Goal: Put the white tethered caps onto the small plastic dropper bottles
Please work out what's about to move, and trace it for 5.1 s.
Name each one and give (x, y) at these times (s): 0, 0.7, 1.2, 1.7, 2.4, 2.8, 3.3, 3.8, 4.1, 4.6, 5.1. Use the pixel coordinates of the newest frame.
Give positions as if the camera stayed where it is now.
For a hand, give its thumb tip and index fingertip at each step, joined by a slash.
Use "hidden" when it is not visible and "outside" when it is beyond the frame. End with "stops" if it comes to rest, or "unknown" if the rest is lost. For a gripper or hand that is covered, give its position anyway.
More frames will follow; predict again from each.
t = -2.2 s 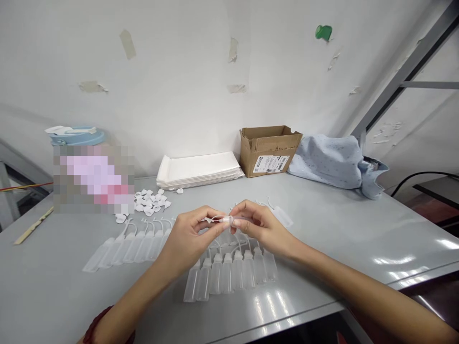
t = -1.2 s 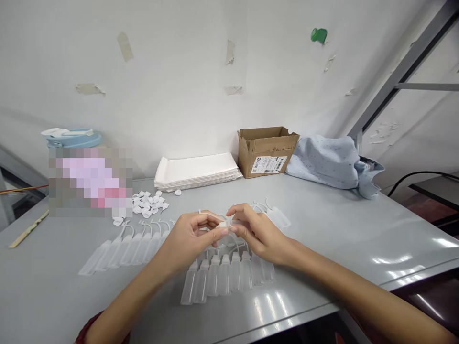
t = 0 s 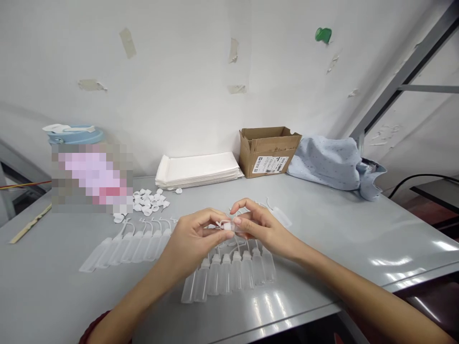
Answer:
small clear dropper bottle: (240, 224) (240, 223) (242, 225) (243, 226) (235, 215) (236, 218) (240, 212) (239, 209) (260, 180) (256, 190) (256, 190)
small white cap: (227, 226) (227, 226) (226, 226) (230, 229) (220, 218) (225, 220) (227, 220) (230, 211) (251, 177) (249, 187) (249, 187)
left hand: (234, 230)/(233, 227) (233, 230)/(235, 228) (228, 216)/(230, 228) (231, 233)/(237, 235) (224, 215)/(221, 235) (227, 225)/(227, 236) (230, 220)/(226, 245) (211, 214)/(213, 214) (166, 200)/(164, 201) (175, 200)/(171, 205) (182, 200)/(179, 204)
right hand: (233, 218)/(233, 217) (234, 220)/(233, 218) (232, 227)/(228, 216) (234, 220)/(232, 219) (232, 222)/(230, 213) (239, 212)/(236, 220) (240, 211)/(232, 211) (243, 201)/(240, 206) (263, 181)/(257, 176) (275, 199)/(272, 195) (282, 214)/(279, 213)

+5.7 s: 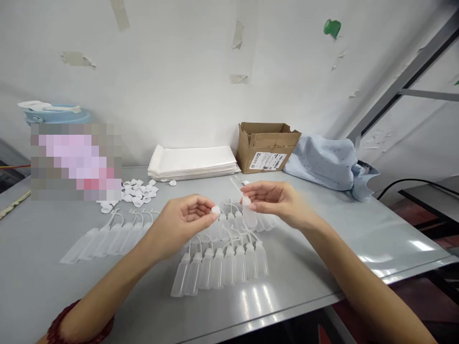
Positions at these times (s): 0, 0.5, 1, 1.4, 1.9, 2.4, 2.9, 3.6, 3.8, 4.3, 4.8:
small clear dropper bottle: (249, 213) (238, 226) (238, 236) (241, 230) (247, 230) (248, 235) (247, 235) (238, 213) stops
small white cap: (215, 210) (221, 217) (223, 218) (224, 221) (232, 225) (234, 230) (232, 231) (224, 221) (226, 225) (223, 222) (223, 226)
left hand: (221, 214)/(216, 212) (226, 219)/(225, 218) (228, 220)/(227, 221) (230, 220)/(229, 222) (235, 227)/(233, 230) (238, 232)/(235, 235) (234, 236)/(234, 233) (226, 226)/(227, 231) (225, 227)/(232, 229) (220, 223)/(228, 221) (223, 226)/(228, 232)
right hand: (249, 206)/(242, 191) (233, 216)/(222, 206) (233, 222)/(220, 212) (234, 216)/(224, 202) (235, 206)/(231, 198) (233, 202)/(228, 214) (229, 208)/(233, 222) (230, 220)/(230, 216) (231, 214)/(230, 215) (228, 223)/(227, 215) (227, 227)/(225, 219)

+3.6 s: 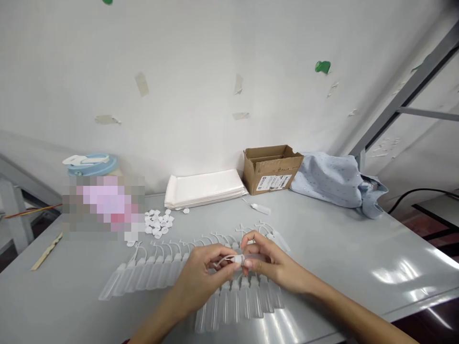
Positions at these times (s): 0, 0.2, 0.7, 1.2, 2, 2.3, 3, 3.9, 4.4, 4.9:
small clear dropper bottle: (252, 260) (253, 260) (249, 256) (251, 258) (253, 257) (250, 255) (248, 249) (249, 247) (246, 246) (256, 211)
small white cap: (239, 259) (240, 261) (237, 255) (237, 259) (238, 256) (238, 255) (235, 250) (236, 251) (234, 247) (247, 210)
left hand: (241, 265)/(242, 268) (240, 265)/(247, 266) (236, 261)/(242, 258) (238, 263)/(243, 270) (239, 264)/(243, 262) (238, 261)/(242, 266) (234, 252)/(236, 257) (235, 259)/(238, 259) (232, 256)/(237, 254) (185, 215)/(188, 210)
right hand: (245, 261)/(244, 252) (245, 255)/(244, 251) (242, 261)/(241, 250) (242, 265)/(239, 255) (243, 265)/(238, 254) (243, 268)/(239, 251) (243, 261)/(243, 250) (246, 254)/(245, 249) (245, 250)/(244, 246) (256, 214)/(251, 209)

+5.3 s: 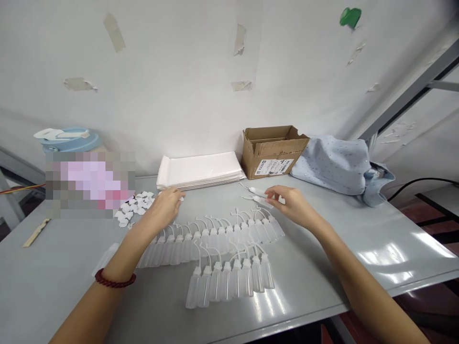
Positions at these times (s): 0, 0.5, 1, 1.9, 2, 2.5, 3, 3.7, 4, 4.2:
small clear dropper bottle: (276, 226) (277, 226) (277, 221) (245, 231) (243, 232) (244, 233) (245, 234) stops
small white cap: (181, 198) (188, 204) (193, 203) (230, 227) (230, 228) (231, 231) (233, 231) (234, 233) stops
left hand: (180, 199)/(186, 199) (189, 206)/(190, 203) (194, 205)/(190, 204) (232, 231)/(235, 229) (233, 231)/(236, 232) (235, 237)/(239, 239) (235, 233)/(231, 252) (239, 241)/(234, 242) (240, 239)/(235, 251) (239, 244)/(235, 248)
right hand: (267, 199)/(264, 198) (274, 222)/(278, 224) (276, 219)/(278, 224) (245, 238)/(233, 225) (245, 239)/(233, 227) (246, 238)/(234, 227) (249, 240)/(236, 235) (246, 239)/(238, 231) (246, 243)/(236, 238) (244, 244)/(235, 235)

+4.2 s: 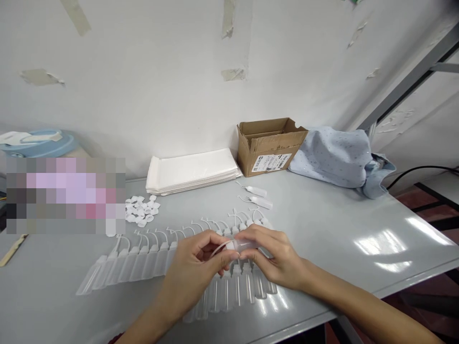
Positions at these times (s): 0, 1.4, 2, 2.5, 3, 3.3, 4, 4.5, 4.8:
small clear dropper bottle: (245, 246) (245, 248) (243, 250) (244, 245) (241, 247) (243, 234) (274, 186) (261, 188) (261, 187)
small white cap: (231, 246) (231, 247) (231, 249) (231, 243) (230, 246) (234, 233) (263, 178) (251, 188) (253, 184)
left hand: (237, 251)/(233, 255) (235, 245)/(233, 257) (233, 246)/(230, 273) (232, 247)/(233, 258) (232, 245)/(230, 265) (222, 241)/(229, 234) (152, 213)/(156, 208) stops
right hand: (244, 251)/(233, 242) (241, 257)/(231, 241) (239, 257)/(231, 245) (238, 253)/(231, 241) (242, 248)/(232, 240) (244, 234)/(237, 226) (266, 190)/(268, 190) (260, 205)/(254, 195) (260, 204)/(252, 191)

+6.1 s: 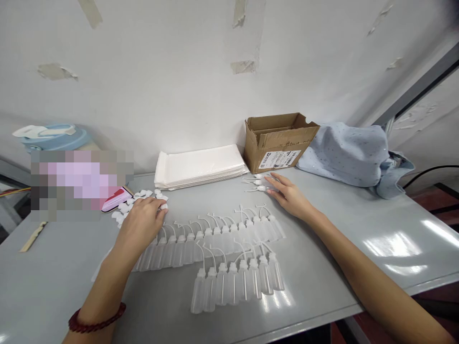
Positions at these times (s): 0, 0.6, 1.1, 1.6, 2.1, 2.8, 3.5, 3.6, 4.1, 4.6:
small clear dropper bottle: (277, 227) (277, 227) (279, 227) (280, 203) (272, 200) (250, 227) (250, 231) (250, 231) (251, 239) (252, 240)
small white cap: (164, 206) (166, 202) (172, 203) (182, 203) (196, 208) (231, 226) (237, 232) (238, 232) (237, 236) (239, 237)
left hand: (164, 208)/(166, 204) (168, 204)/(167, 202) (174, 204)/(172, 204) (185, 205)/(182, 203) (200, 211)/(196, 210) (233, 230)/(236, 224) (236, 235)/(244, 233) (236, 235)/(245, 235) (238, 235)/(238, 252) (240, 241)/(241, 243)
right hand: (268, 190)/(262, 178) (277, 199)/(276, 204) (277, 225)/(286, 230) (274, 204)/(275, 201) (269, 203)/(264, 192) (253, 233)/(242, 227) (251, 231)/(245, 225) (250, 230)/(244, 225) (243, 246)/(237, 237) (246, 245)/(239, 237)

